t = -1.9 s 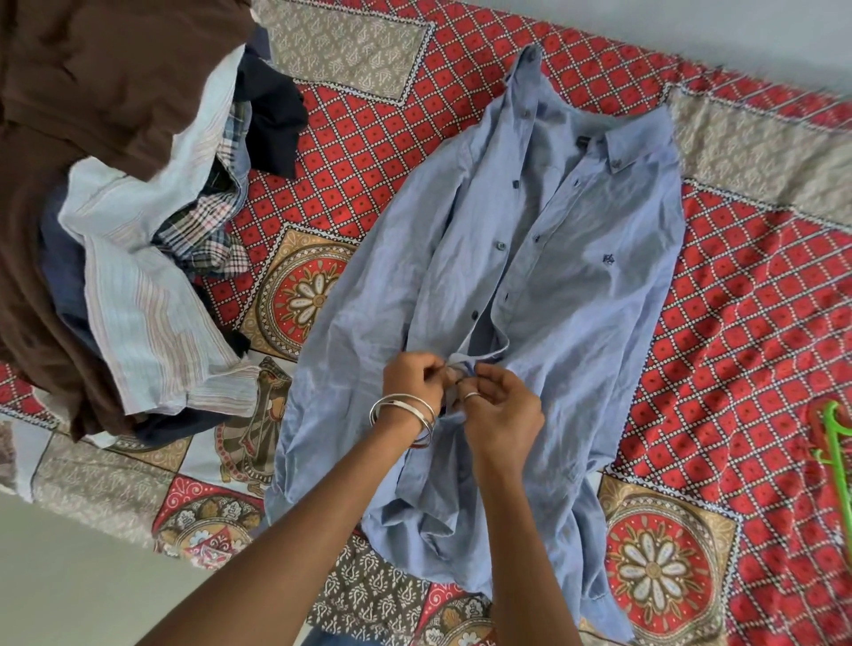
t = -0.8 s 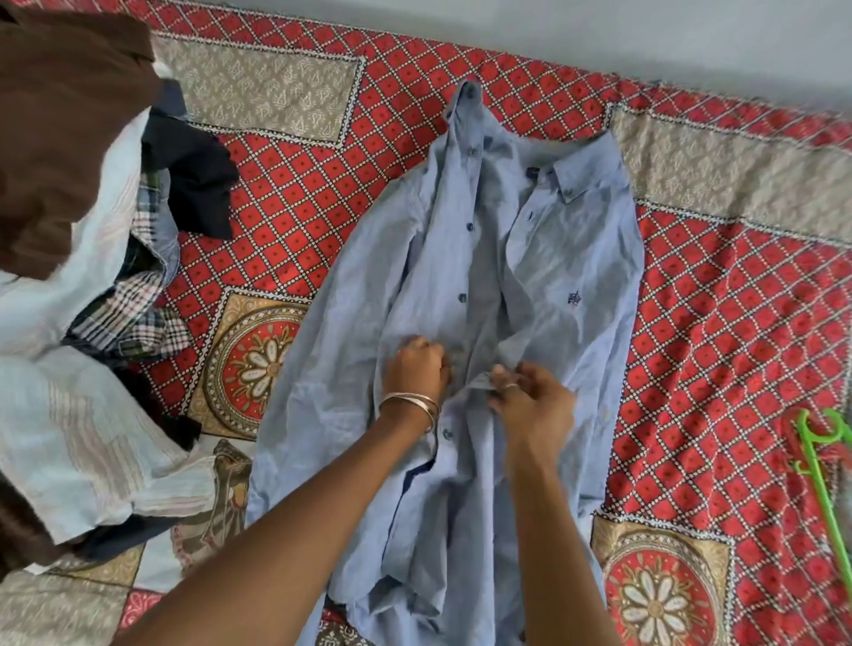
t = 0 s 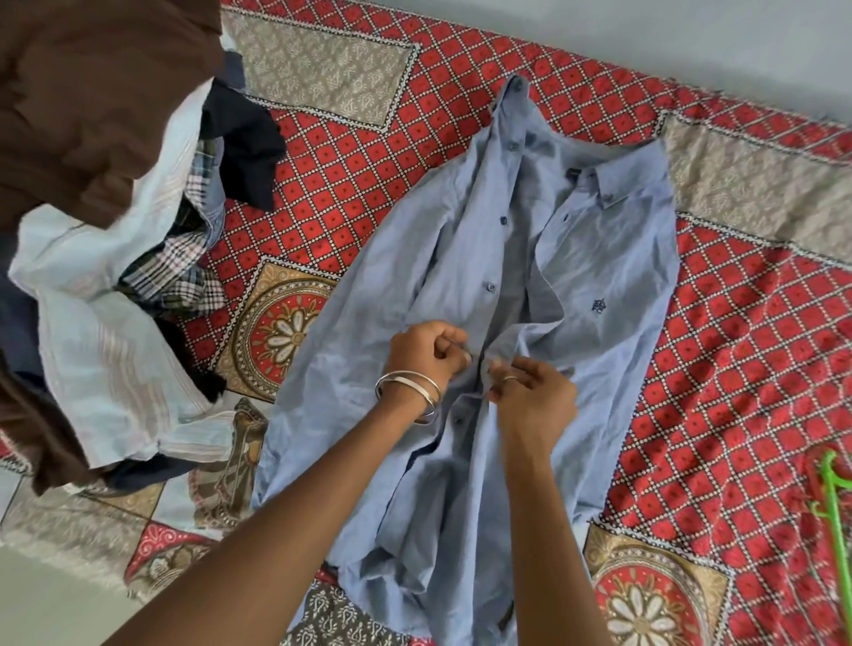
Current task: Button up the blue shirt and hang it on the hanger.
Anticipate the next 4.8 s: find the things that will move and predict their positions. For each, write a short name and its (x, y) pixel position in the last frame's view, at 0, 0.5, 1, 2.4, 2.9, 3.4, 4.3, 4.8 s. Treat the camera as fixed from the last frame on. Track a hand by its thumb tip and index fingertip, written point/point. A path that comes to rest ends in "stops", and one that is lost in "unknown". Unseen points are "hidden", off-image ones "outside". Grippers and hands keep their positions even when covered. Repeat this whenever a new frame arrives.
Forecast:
blue button-up shirt: (479, 354) (483, 354) (483, 355) (486, 438) (442, 507) (457, 487) (464, 476) (461, 480)
left hand: (457, 354)/(463, 340) (473, 345)/(472, 322) (478, 363)/(468, 348) (321, 455)/(321, 439) outside/(296, 627) (409, 470)/(444, 454) (458, 465)/(453, 468) (459, 458)/(454, 459)
right hand: (494, 360)/(509, 360) (492, 363)/(510, 339) (473, 355)/(497, 328) (634, 566)/(610, 564) outside (450, 482)/(473, 478) (472, 482)/(473, 473) (479, 479)/(463, 482)

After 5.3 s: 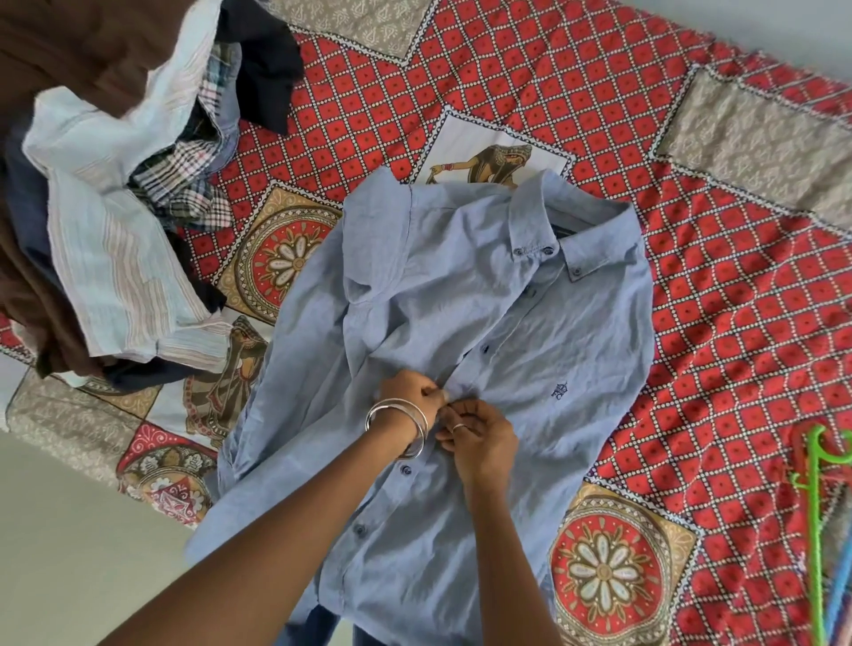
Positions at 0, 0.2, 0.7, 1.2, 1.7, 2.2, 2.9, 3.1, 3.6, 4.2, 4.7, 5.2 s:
left hand: (445, 392)/(434, 404) (429, 390)/(432, 399) (475, 331)/(460, 324) (473, 326)/(461, 337) (487, 336)/(476, 326) (479, 343)/(474, 335) (475, 337)/(483, 337) (473, 337)/(485, 336) (474, 341)/(485, 322) (483, 344)/(489, 334) (487, 340)/(496, 302) (438, 288)/(428, 228)
right hand: (442, 414)/(446, 416) (445, 419)/(445, 421) (480, 343)/(494, 351) (494, 347)/(488, 348) (489, 348)/(494, 344) (485, 348)/(483, 352) (481, 352)/(483, 352) (485, 355)/(485, 357) (481, 348)/(486, 348) (498, 353)/(493, 357) (487, 350)/(490, 362) (581, 345)/(639, 356)

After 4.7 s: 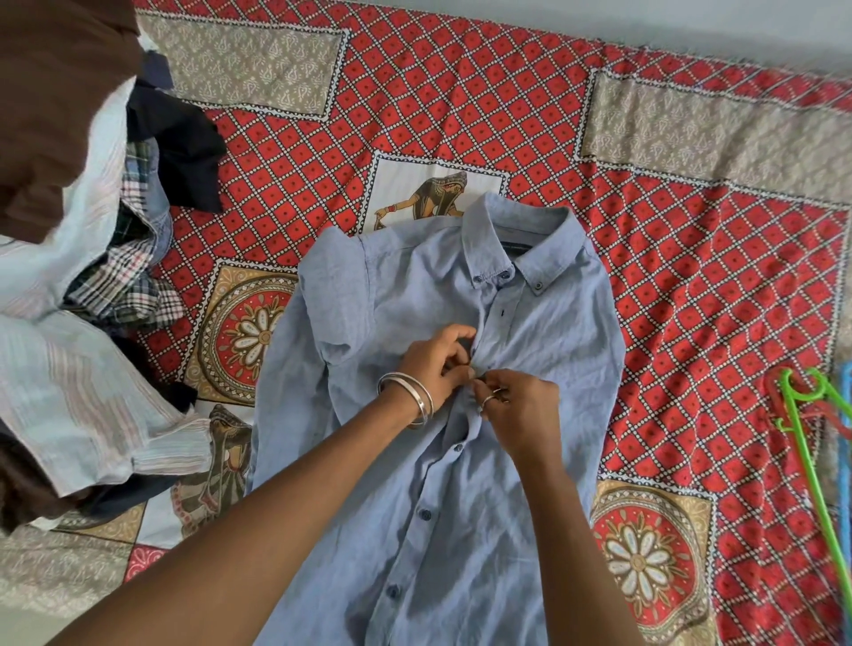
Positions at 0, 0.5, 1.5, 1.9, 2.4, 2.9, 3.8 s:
blue button-up shirt: (453, 446) (452, 443) (455, 406) (451, 412) (447, 429) (447, 425) (449, 415)
left hand: (471, 368)/(471, 329) (412, 329)/(388, 274) (355, 244)/(318, 205) (408, 431)/(377, 364) (365, 439)/(385, 381) (396, 256)/(423, 205) (431, 311)/(428, 273)
right hand: (475, 380)/(480, 391) (561, 353)/(616, 350) (670, 347)/(674, 314) (483, 431)/(530, 390) (525, 455)/(607, 431) (523, 325)/(532, 278) (497, 328)/(526, 290)

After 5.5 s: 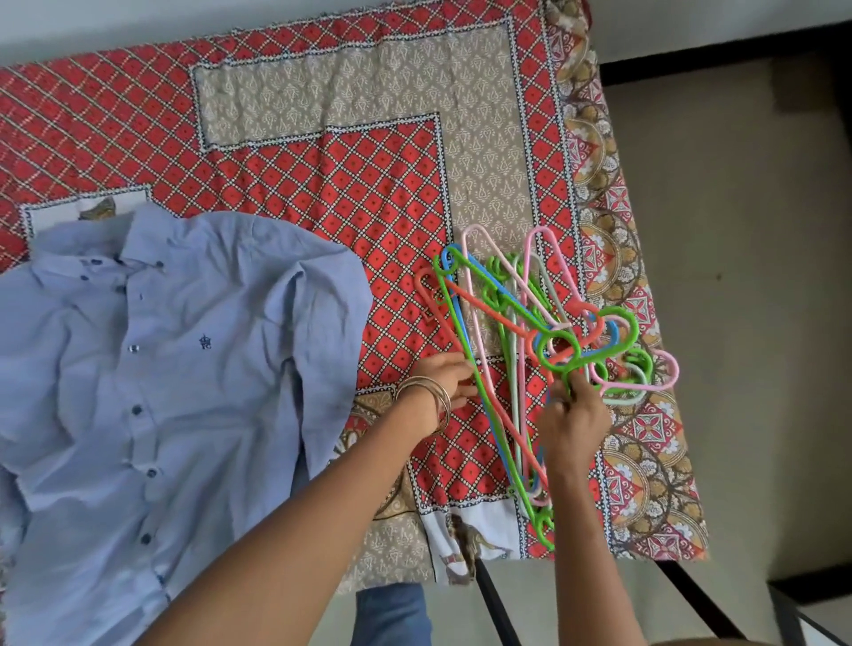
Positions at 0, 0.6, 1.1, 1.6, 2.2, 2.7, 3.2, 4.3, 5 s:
blue button-up shirt: (153, 413) (153, 413) (130, 399) (132, 392) (110, 390) (119, 395) (106, 396) (132, 420) (129, 420)
green plastic hanger: (522, 373) (252, 323) (40, 138) (33, 101) outside outside outside (146, 240) (147, 238)
left hand: (469, 365)/(471, 358) (175, 318)/(181, 309) (25, 236)/(33, 235) (19, 271)/(28, 246) (17, 253)/(7, 218) (24, 260)/(18, 221) (2, 271)/outside outside outside
right hand: (564, 392)/(552, 395) (269, 290)/(246, 298) (55, 159)/(43, 148) (81, 112)/(47, 108) (17, 115)/outside outside outside (140, 200)/(169, 219) (150, 197)/(159, 221)

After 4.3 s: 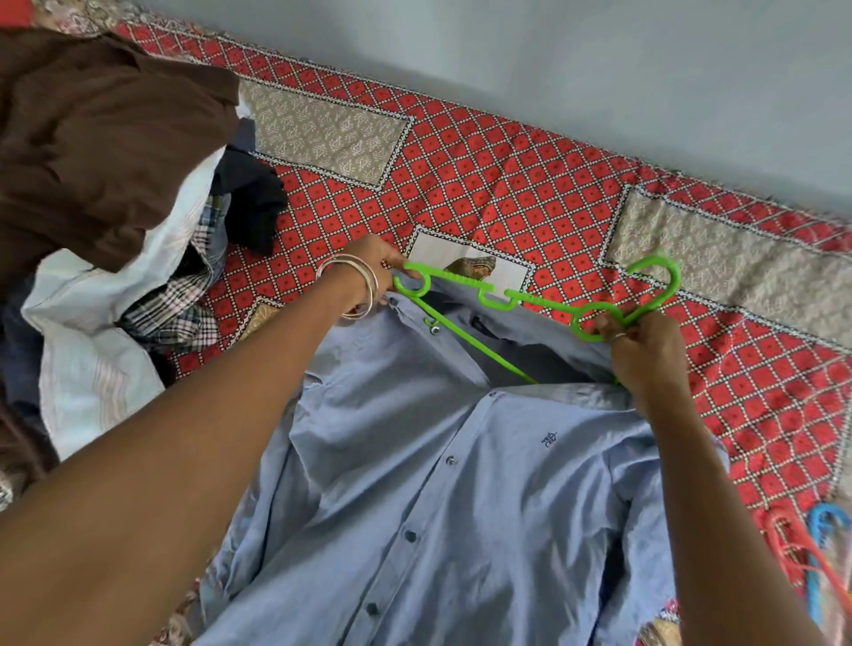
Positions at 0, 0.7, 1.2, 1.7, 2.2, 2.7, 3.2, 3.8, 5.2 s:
blue button-up shirt: (439, 506) (443, 509) (446, 492) (460, 437) (453, 462) (450, 506) (423, 559) (421, 540) (436, 534)
green plastic hanger: (566, 346) (580, 352) (532, 337) (526, 273) (479, 348) stops
left hand: (400, 285)/(410, 276) (405, 300)/(419, 273) (448, 253)/(449, 231) (468, 267)/(462, 232) (374, 432)/(322, 434) (326, 456)/(314, 425) (359, 489)/(377, 455) (410, 332)/(410, 321) (452, 406)/(452, 400)
right hand: (598, 315)/(618, 350) (612, 319)/(617, 350) (545, 303)/(564, 315) (562, 228)/(585, 220) (537, 483)/(598, 521) (555, 558)/(575, 546) (505, 510)/(532, 509) (514, 380)/(511, 370) (466, 415)/(463, 415)

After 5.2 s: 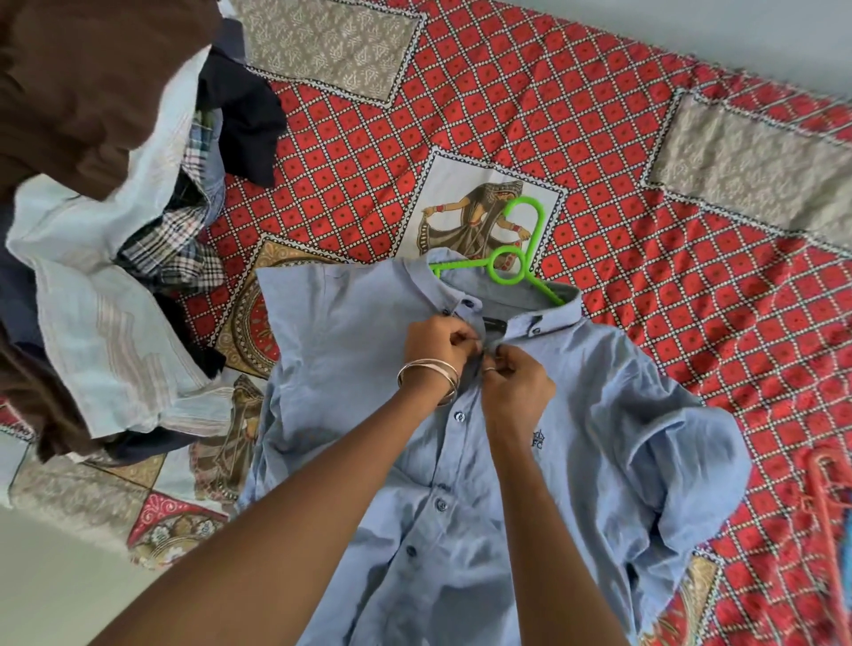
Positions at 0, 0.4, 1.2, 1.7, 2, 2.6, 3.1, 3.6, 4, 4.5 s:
left hand: (474, 346)/(474, 340) (471, 348)/(470, 340) (480, 337)/(475, 340) (477, 339)/(473, 334) (476, 335)/(465, 322) (479, 284)/(484, 294) (508, 298)/(484, 303) (495, 302)/(487, 300) (480, 319)/(480, 318) (484, 334)/(479, 319)
right hand: (489, 355)/(486, 355) (481, 365)/(477, 374) (476, 358)/(475, 356) (491, 359)/(483, 354) (500, 362)/(489, 364) (521, 325)/(505, 320) (510, 327)/(502, 320) (503, 323)/(503, 319) (495, 321)/(494, 315) (500, 320)/(502, 324)

